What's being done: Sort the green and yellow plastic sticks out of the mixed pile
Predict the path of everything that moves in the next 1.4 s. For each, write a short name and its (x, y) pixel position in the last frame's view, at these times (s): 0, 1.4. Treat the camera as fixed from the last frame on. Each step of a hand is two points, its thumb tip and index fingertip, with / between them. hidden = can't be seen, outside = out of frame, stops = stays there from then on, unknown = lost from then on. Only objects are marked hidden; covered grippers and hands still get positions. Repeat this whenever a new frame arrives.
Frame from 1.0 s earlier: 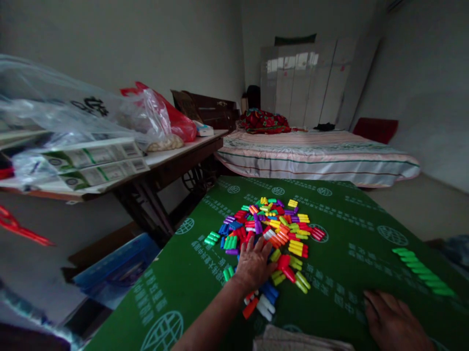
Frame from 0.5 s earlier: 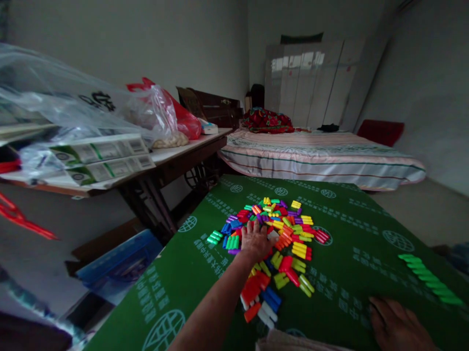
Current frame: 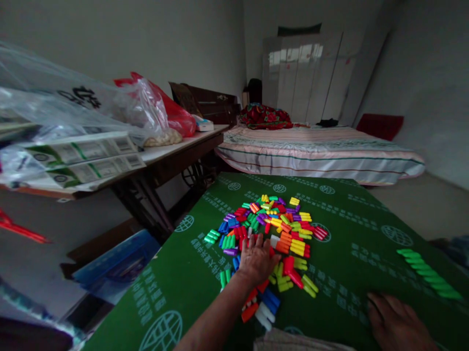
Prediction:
left hand: (281, 255)/(270, 241) (262, 223)/(260, 226)

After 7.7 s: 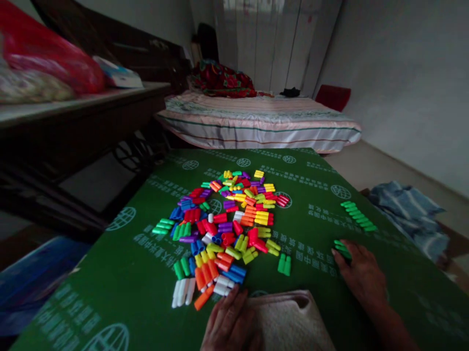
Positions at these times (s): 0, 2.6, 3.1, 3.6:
left hand: (252, 330)/(251, 310) (236, 180)/(233, 179) (241, 178)/(238, 176) (244, 178)/(237, 178)

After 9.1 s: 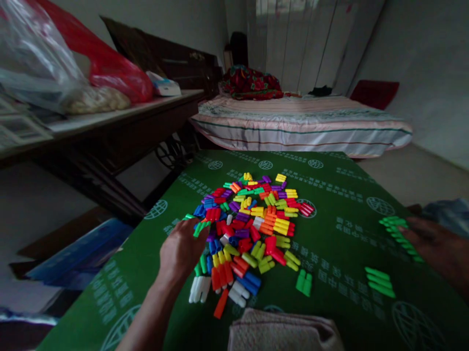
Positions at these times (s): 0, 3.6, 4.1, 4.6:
green plastic stick piece: (394, 225) (394, 217) (402, 217) (402, 217)
green plastic stick piece: (201, 227) hidden hidden (285, 280)
right hand: (403, 231)/(399, 225) (401, 228)/(414, 211) (361, 248)/(357, 234) (289, 300)/(280, 284)

